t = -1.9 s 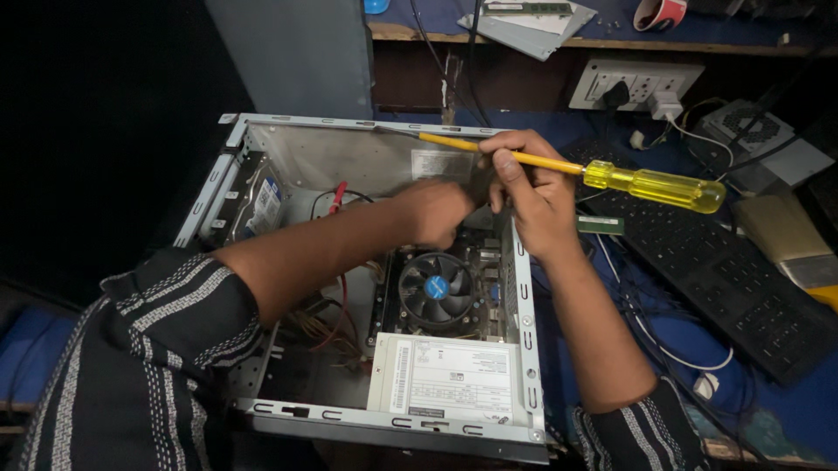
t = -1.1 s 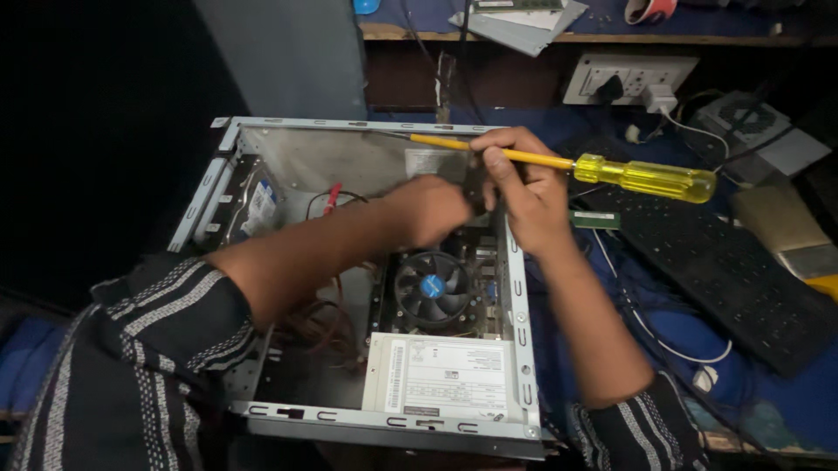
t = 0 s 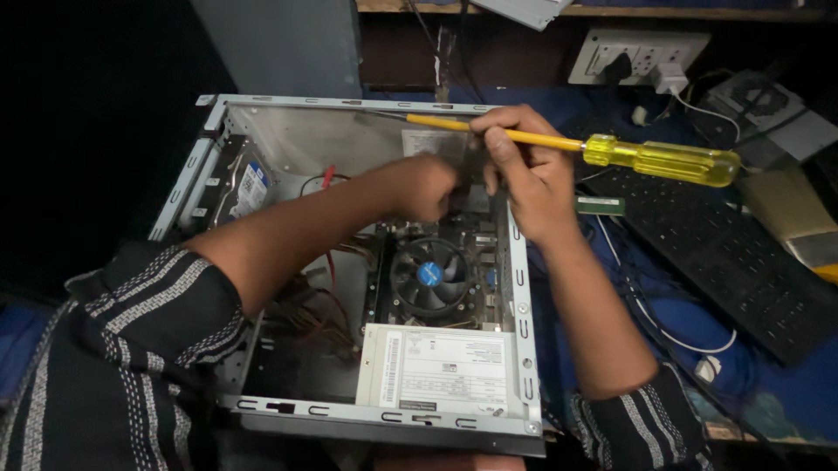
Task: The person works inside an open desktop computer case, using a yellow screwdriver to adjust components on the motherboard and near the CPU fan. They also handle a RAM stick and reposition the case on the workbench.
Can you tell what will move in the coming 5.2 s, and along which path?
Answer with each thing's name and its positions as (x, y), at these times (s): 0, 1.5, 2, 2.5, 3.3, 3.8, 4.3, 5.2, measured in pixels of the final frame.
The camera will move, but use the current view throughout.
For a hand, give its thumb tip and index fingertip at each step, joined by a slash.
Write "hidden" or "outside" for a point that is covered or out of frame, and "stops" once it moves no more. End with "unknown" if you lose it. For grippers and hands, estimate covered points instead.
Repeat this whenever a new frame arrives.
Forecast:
yellow long screwdriver: (557, 143) (583, 151) (585, 153) (583, 154) (585, 153) (586, 156) (642, 118) (679, 125)
left hand: (442, 209)/(453, 200) (459, 213)/(473, 200) (458, 217)/(481, 201) (463, 216)/(470, 215) (456, 225)/(475, 207) (452, 230)/(485, 202) (456, 223)/(476, 202) (451, 215)/(463, 212)
right hand: (491, 134)/(480, 130) (536, 140)/(521, 134) (538, 142)/(524, 136) (533, 143)/(519, 139) (534, 143)/(519, 139) (535, 144)/(521, 139) (672, 108)/(629, 111) (691, 109)/(644, 114)

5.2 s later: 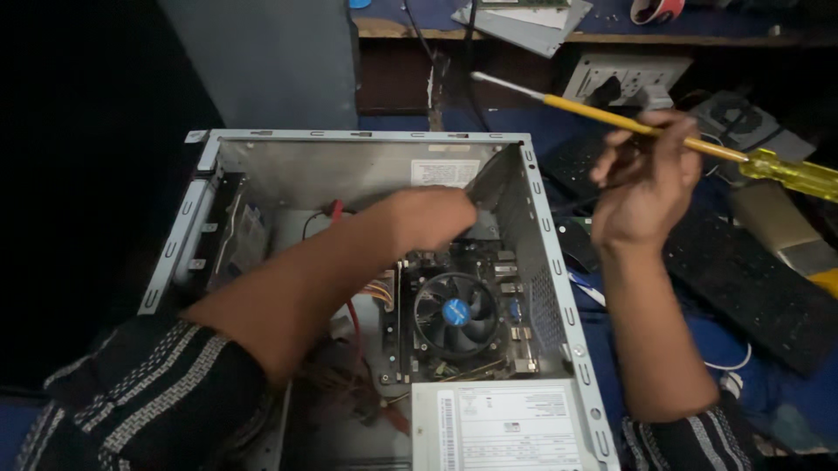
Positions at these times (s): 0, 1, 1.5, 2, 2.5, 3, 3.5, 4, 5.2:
yellow long screwdriver: (681, 140) (601, 168) (603, 169) (608, 170) (594, 169) (616, 165) (638, 154) (566, 164) (549, 215)
left hand: (442, 237)/(453, 233) (451, 238)/(448, 231) (442, 240)/(448, 232) (472, 243)/(467, 245) (442, 248)/(453, 237) (451, 239)/(440, 227) (437, 219)/(434, 215) (456, 218)/(469, 221) (471, 232)/(481, 222)
right hand: (694, 125)/(642, 130) (553, 166)/(525, 168) (554, 167)/(528, 168) (554, 167)/(530, 169) (541, 165)/(518, 168) (563, 162)/(535, 164) (567, 169)/(556, 188) (502, 209)/(509, 216) (495, 253)/(496, 232)

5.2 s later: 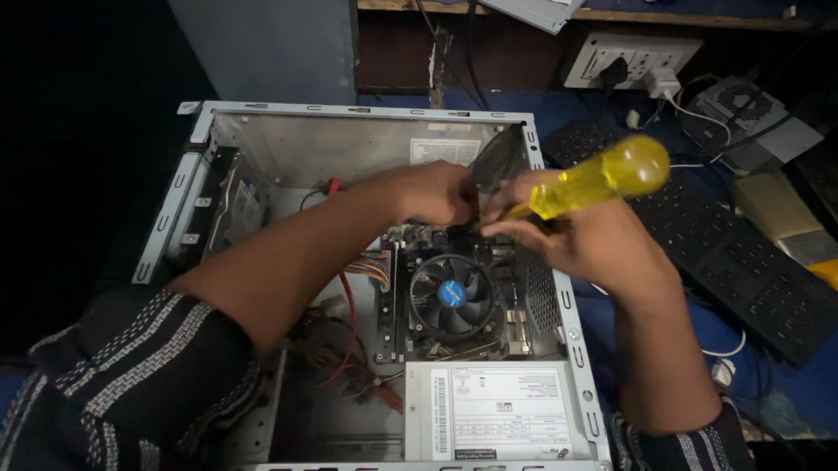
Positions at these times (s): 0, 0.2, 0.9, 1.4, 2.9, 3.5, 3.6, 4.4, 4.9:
yellow long screwdriver: (550, 200) (555, 207) (562, 162) (561, 164) (549, 224) (557, 185) (557, 182) (544, 231) (540, 255)
left hand: (471, 217)/(482, 207) (470, 215)/(466, 213) (476, 216)/(476, 196) (473, 208)/(469, 192) (477, 207)/(466, 210) (479, 206)/(473, 200) (479, 210)/(475, 203) (486, 211)/(472, 207) (477, 225)/(465, 215)
right hand: (494, 237)/(496, 216) (495, 236)/(499, 220) (498, 213)/(500, 200) (498, 211)/(500, 199) (494, 232)/(506, 224) (497, 223)/(519, 213) (496, 224)/(512, 209) (489, 246)/(487, 235) (510, 288)/(485, 243)

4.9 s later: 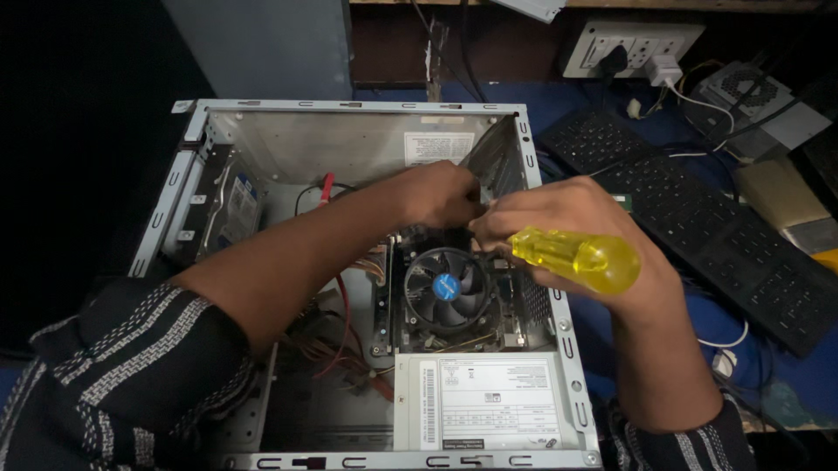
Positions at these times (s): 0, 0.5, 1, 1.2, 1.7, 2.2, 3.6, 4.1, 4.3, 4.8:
yellow long screwdriver: (537, 247) (631, 164) (721, 125) (731, 126) (738, 128) (687, 144) (558, 139) (545, 198) (541, 219) (544, 232)
left hand: (479, 219)/(467, 209) (454, 192)/(468, 177) (438, 221)/(448, 210) (438, 225)/(449, 212) (436, 231)/(448, 217) (443, 218)/(450, 218) (463, 200)/(464, 200) (468, 205)/(465, 206) stops
right hand: (505, 281)/(483, 237) (525, 175)/(538, 174) (725, 97)/(728, 104) (710, 96)/(721, 103) (650, 109)/(680, 109) (588, 134)/(626, 123) (480, 196)/(503, 173) (483, 234)/(490, 211) (476, 243)/(486, 224) (476, 239)/(488, 227)

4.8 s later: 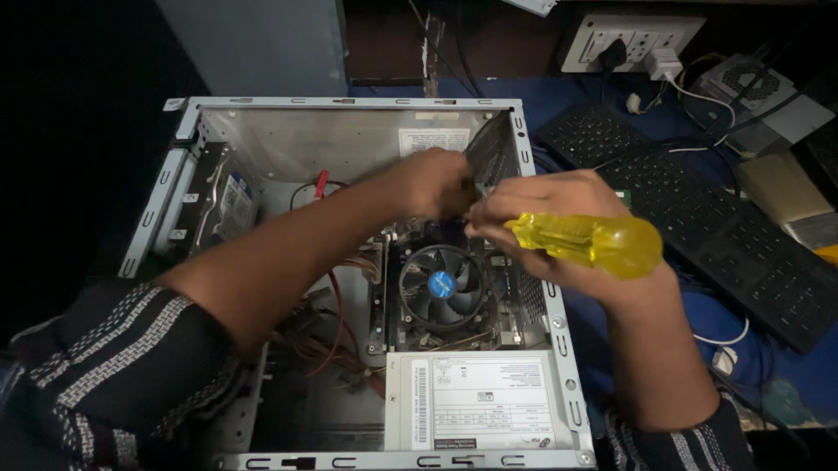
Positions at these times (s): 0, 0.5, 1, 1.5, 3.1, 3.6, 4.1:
yellow long screwdriver: (540, 232) (748, 114) (733, 109) outside (659, 269) stops
left hand: (472, 202)/(461, 203) (435, 200)/(445, 194) (432, 220)/(448, 205) (443, 232)/(446, 227) (161, 293)/(138, 271) (134, 316)/(137, 277) (127, 317)/(136, 285)
right hand: (472, 239)/(484, 226) (704, 86)/(723, 93) (716, 85)/(716, 95) (777, 97)/(792, 97) unknown

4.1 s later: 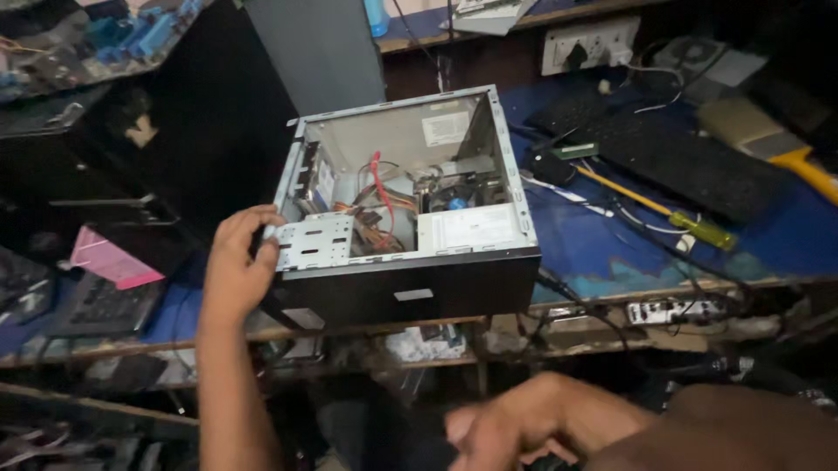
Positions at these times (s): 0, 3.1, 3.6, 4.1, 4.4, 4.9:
right hand: (494, 459)/(454, 442) (436, 181)/(441, 157) (448, 182)/(450, 155) (480, 119)/(469, 130) (503, 132)/(487, 148) (496, 137)/(480, 129)

